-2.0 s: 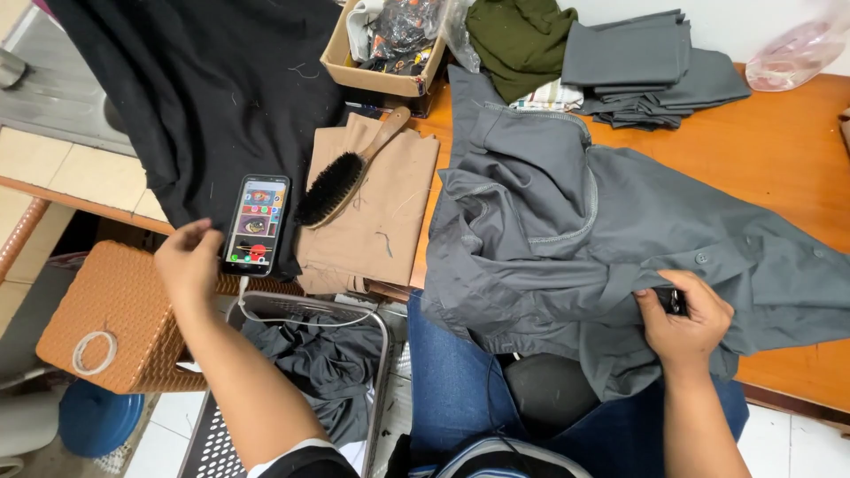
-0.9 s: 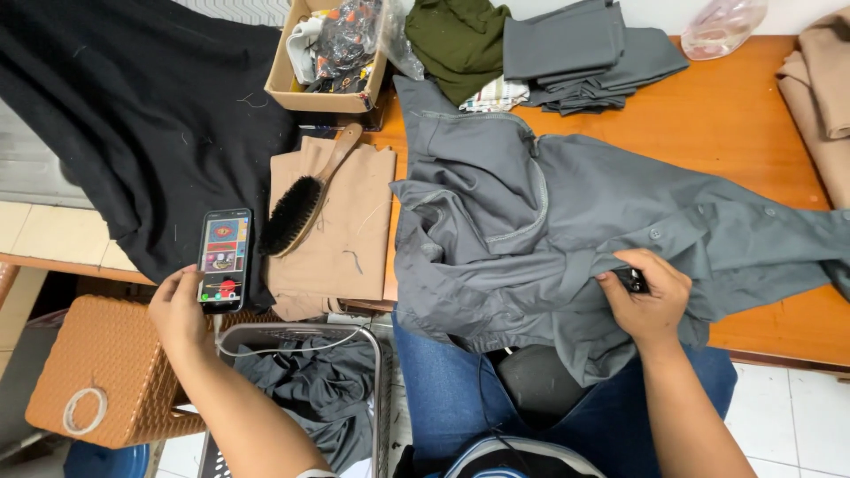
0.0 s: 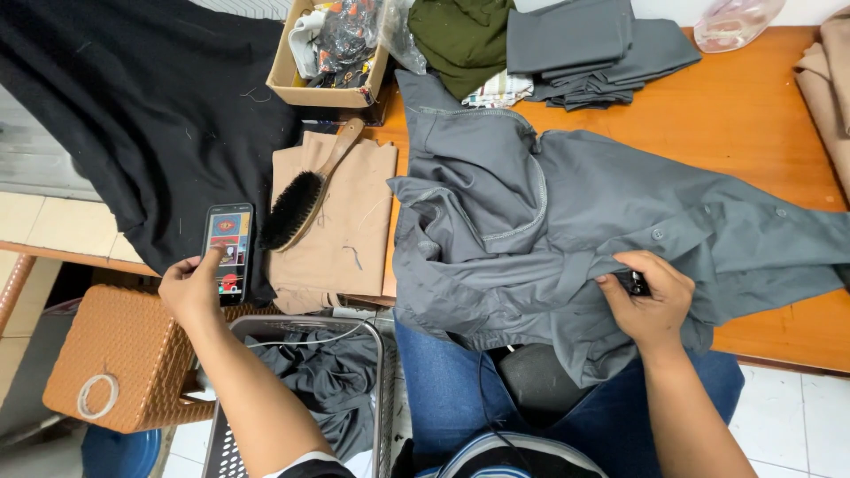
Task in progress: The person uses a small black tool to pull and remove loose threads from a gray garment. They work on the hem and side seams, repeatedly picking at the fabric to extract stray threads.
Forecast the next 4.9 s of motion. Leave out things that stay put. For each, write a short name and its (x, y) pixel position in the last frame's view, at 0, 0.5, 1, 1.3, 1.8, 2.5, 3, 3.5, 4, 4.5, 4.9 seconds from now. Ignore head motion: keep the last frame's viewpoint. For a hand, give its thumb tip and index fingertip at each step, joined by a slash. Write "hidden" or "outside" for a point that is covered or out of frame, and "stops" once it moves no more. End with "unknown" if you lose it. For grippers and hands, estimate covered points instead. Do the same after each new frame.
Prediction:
gray button-up shirt: (564, 234) (563, 232) (564, 232) (563, 232) (565, 233) (564, 233) (563, 237) (572, 237) (585, 243) (583, 243) (592, 246)
small black thread snips: (635, 283) (635, 282) (637, 282) (635, 282) (635, 282) (634, 282) (634, 285) (643, 288) (650, 373) (637, 337) (655, 390)
left hand: (218, 250)/(204, 261) (200, 248)/(198, 270) (193, 266)/(200, 265) (211, 304)/(201, 301) (211, 300)/(207, 301) (202, 292)/(203, 288) (254, 251)/(204, 252) (224, 263)/(169, 244) (593, 384)/(581, 390) (574, 357)/(555, 386) (540, 350)/(549, 346)
right hand: (598, 271)/(615, 259) (597, 270)/(614, 258) (598, 271)/(614, 258) (597, 271)/(613, 258) (598, 270)/(614, 258) (599, 271)/(613, 257) (597, 273)/(612, 261) (611, 278)/(619, 264) (621, 340)/(611, 341) (593, 321)/(597, 334) (631, 380)/(616, 353)

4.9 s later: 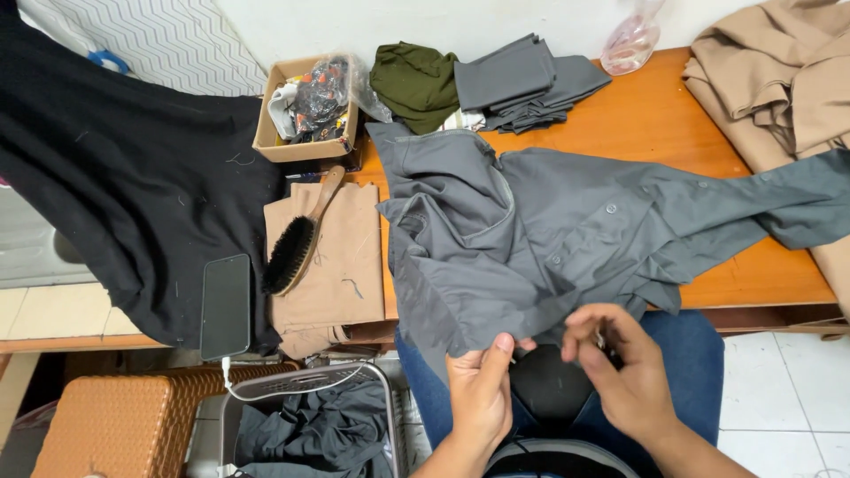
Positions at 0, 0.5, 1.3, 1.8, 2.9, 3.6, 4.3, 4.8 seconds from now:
gray button-up shirt: (531, 239) (551, 240) (552, 237) (553, 239) (550, 241) (537, 249) stops
small black thread snips: (604, 345) hidden hidden hidden (625, 376) (641, 360) (636, 359) (631, 351)
left hand: (507, 335)/(516, 332) (531, 353)/(536, 362) (536, 356)/(541, 370) (539, 357)/(547, 373) (538, 356)/(541, 381) (474, 343)/(496, 306) (489, 349)/(507, 329) (520, 369)/(503, 344)
right hand: (583, 340)/(569, 324) (578, 361)/(581, 349) (592, 362)/(591, 351) (589, 357)/(590, 348) (598, 366)/(598, 344) (642, 333)/(618, 326) (628, 320)/(612, 324) (588, 393)/(587, 320)

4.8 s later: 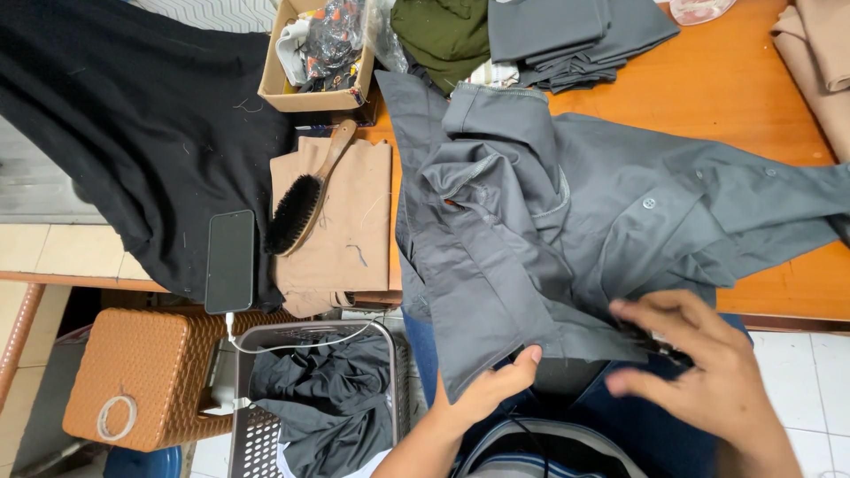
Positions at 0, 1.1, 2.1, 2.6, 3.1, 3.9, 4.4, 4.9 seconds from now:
gray button-up shirt: (571, 228) (553, 229) stops
small black thread snips: (664, 348) hidden hidden hidden hidden (585, 360) stops
left hand: (535, 352)/(519, 322) (522, 358)/(501, 366) (524, 354)/(511, 347) (526, 353)/(502, 369) (528, 353)/(502, 368) (530, 361)/(509, 360) (514, 345)/(524, 357) (515, 345)/(525, 354)
right hand: (607, 385)/(617, 308) (544, 350)/(543, 334) (545, 347)/(550, 330) (544, 347)/(548, 335) (541, 343)/(545, 335) (546, 350)/(550, 329) stops

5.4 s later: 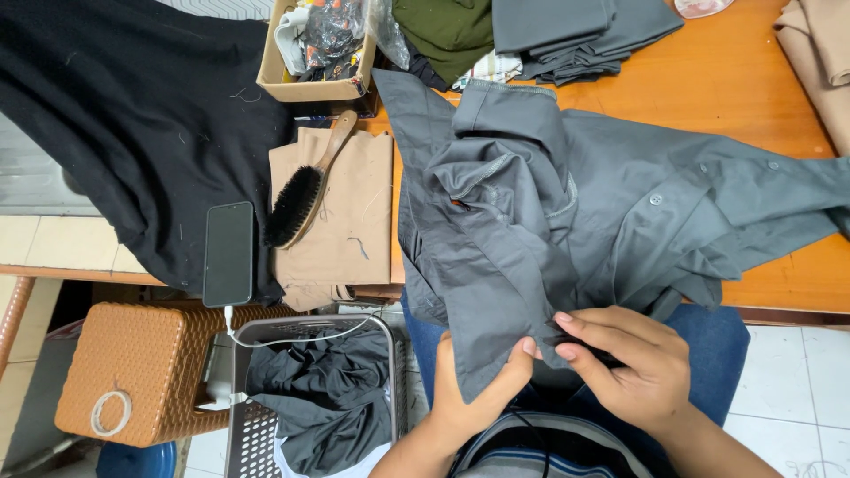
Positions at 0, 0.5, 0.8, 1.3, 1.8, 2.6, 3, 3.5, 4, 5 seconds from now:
small black thread snips: (598, 353) hidden hidden hidden (592, 357) hidden hidden hidden (633, 343) (620, 336)
left hand: (529, 340)/(537, 350) (521, 336)/(523, 342) (523, 338)/(516, 354) (523, 342)/(505, 367) (516, 335)/(510, 354) (537, 338)/(525, 334) (543, 335)/(539, 340) (543, 333)/(542, 341) (532, 328)/(529, 311) (385, 294)/(384, 284)
right hand: (558, 343)/(566, 322) (559, 341)/(565, 327) (558, 343)/(560, 332) (555, 342)/(551, 333) (560, 345)/(558, 328) (568, 343)/(568, 329) (572, 340)/(572, 329) (574, 345)/(577, 328) (636, 368)/(596, 307) (586, 324)/(603, 317)

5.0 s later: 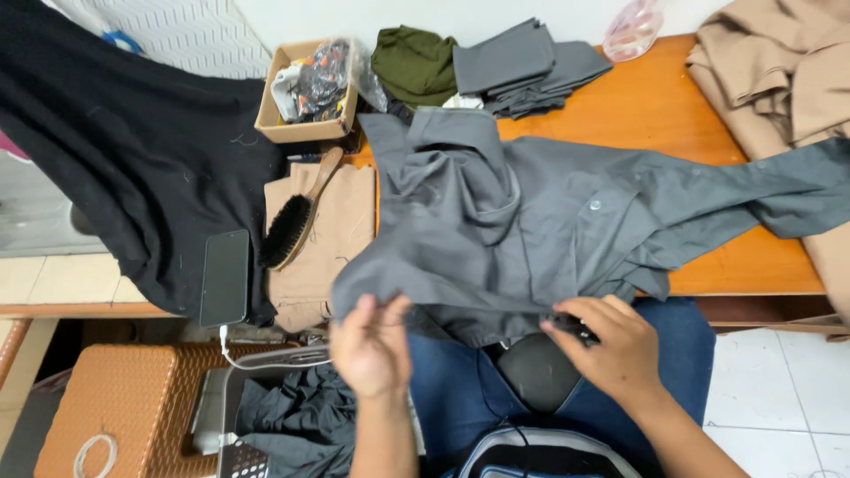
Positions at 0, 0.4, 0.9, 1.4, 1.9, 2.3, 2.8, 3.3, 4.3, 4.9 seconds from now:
gray button-up shirt: (518, 232) (533, 229) (528, 242) (537, 239) (557, 222) (545, 234) (528, 246) (537, 221) (550, 267) (550, 256)
small black thread snips: (574, 327) (651, 293) (617, 338) (637, 371) (652, 368) (635, 319) (553, 266) (659, 304) (645, 380) (670, 388)
left hand: (370, 300)/(370, 291) (315, 305)/(232, 257) (328, 280)/(333, 254) (323, 224)/(324, 205) (416, 161)/(419, 176) (433, 324)/(407, 308) (414, 338)/(443, 310) (453, 279)/(528, 278) (449, 304)/(535, 300) (429, 281)/(457, 315)
right hand: (545, 319)/(558, 312) (622, 271)/(614, 271) (586, 336)/(583, 337) (611, 372)/(604, 363) (631, 371)/(619, 364) (593, 313)/(579, 297) (517, 268)/(531, 280) (616, 277)/(612, 267) (614, 354)/(597, 356) (638, 352)/(626, 346)

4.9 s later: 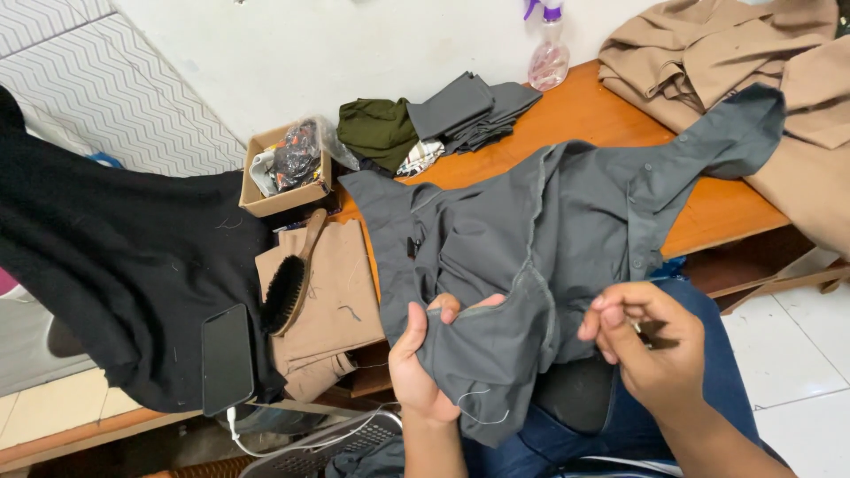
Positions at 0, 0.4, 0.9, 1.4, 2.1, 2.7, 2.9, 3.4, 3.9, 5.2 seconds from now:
small black thread snips: (643, 332) (589, 298) (582, 302) (584, 331) (579, 349) (594, 336) (589, 341) hidden hidden hidden
left hand: (415, 303)/(447, 325) (420, 302)/(446, 334) (491, 348)/(448, 327) (503, 327)/(459, 325) (506, 329)/(464, 329) (508, 332)/(470, 332) (510, 331)/(471, 332) (514, 332)/(474, 338) (515, 333)/(478, 340) (515, 333)/(479, 345)
right hand: (607, 308)/(597, 310) (541, 291)/(540, 271) (560, 283)/(559, 305) (563, 330)/(558, 308) (534, 330)/(538, 325) (552, 319)/(553, 315) (544, 323)/(548, 314) (543, 320)/(546, 313) (546, 318)/(548, 315) (548, 319)/(555, 321)

